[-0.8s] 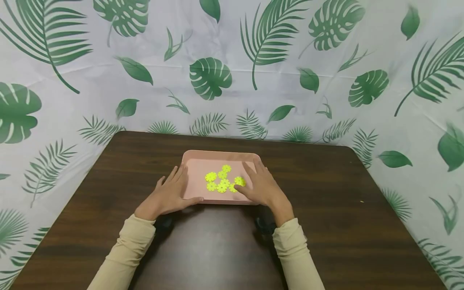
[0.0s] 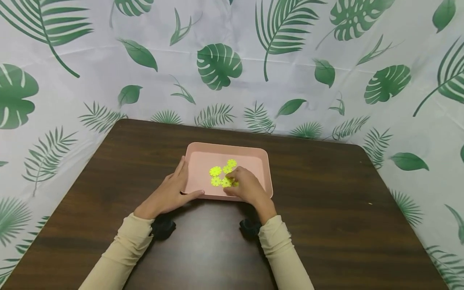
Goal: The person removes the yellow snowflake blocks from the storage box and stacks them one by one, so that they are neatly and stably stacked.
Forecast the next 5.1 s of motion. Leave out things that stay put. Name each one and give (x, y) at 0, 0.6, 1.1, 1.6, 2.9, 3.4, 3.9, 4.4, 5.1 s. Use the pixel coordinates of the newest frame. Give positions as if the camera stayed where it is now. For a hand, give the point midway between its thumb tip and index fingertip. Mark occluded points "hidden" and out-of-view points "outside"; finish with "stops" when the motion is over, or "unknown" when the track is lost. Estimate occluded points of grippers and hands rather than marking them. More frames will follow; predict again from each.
yellow snowflake block: (225, 183) (224, 182) (228, 182) (272, 172) (295, 186) stops
right hand: (227, 184) (224, 184) (230, 186) (272, 174) (296, 177) (267, 164) (220, 168) (215, 172) (214, 173)

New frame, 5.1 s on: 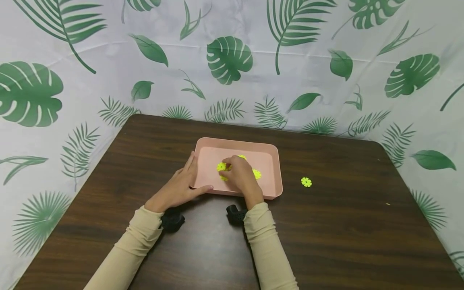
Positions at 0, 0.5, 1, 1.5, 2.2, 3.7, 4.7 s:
yellow snowflake block: (222, 166) (238, 160) (289, 160) (308, 179) stops
right hand: (223, 168) (240, 162) (290, 163) (312, 180) (309, 181) (254, 158) (236, 164)

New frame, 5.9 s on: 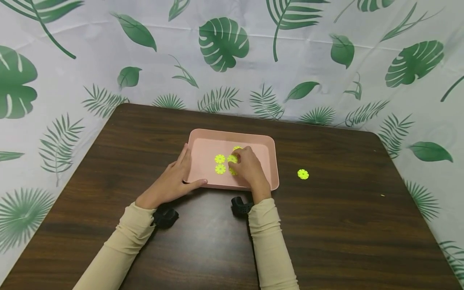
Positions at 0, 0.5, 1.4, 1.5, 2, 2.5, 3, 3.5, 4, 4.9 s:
yellow snowflake block: (231, 159) (232, 159) (233, 160) (233, 160) (232, 160) (251, 154) (304, 161) (306, 172) stops
right hand: (232, 160) (231, 160) (232, 161) (232, 161) (232, 161) (253, 155) (304, 162) (309, 173) (307, 174) (311, 170)

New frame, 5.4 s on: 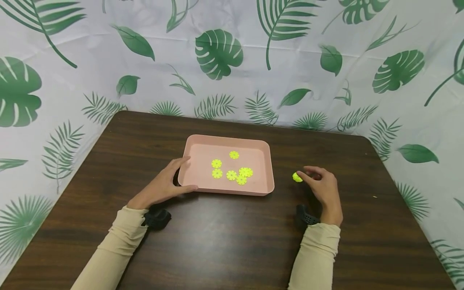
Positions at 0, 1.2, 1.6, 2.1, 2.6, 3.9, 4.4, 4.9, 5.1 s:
yellow snowflake block: (217, 164) (217, 164) (215, 162) (212, 163) (209, 163) (273, 154) (303, 172) (299, 174) (299, 174)
right hand: (304, 170) (224, 164) (216, 164) (214, 165) (211, 165) (275, 155) (305, 172) stops

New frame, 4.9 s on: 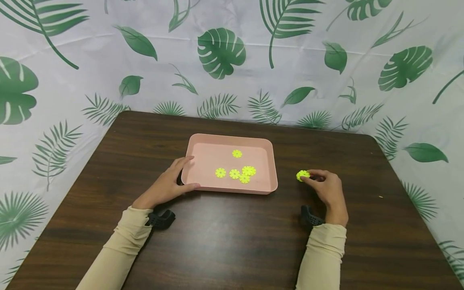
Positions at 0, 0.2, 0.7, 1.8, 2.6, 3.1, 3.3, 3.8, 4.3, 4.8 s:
yellow snowflake block: (220, 172) (220, 172) (220, 172) (220, 172) (220, 172) (221, 173) (220, 174) (220, 174) (239, 163) (297, 165)
right hand: (307, 174) (307, 175) (306, 176) (290, 158) (222, 176) (223, 174) (222, 174) (221, 175) (240, 165) (298, 165)

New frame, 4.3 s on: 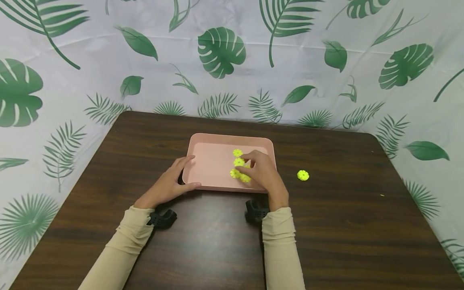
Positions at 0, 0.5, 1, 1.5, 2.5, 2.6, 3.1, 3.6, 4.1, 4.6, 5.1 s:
yellow snowflake block: (239, 162) (298, 163) (305, 171) (304, 172) stops
right hand: (240, 164) (298, 163) (307, 171) (308, 173) (306, 174) (306, 173) (307, 174) (306, 165) (260, 155) (236, 174) (236, 176)

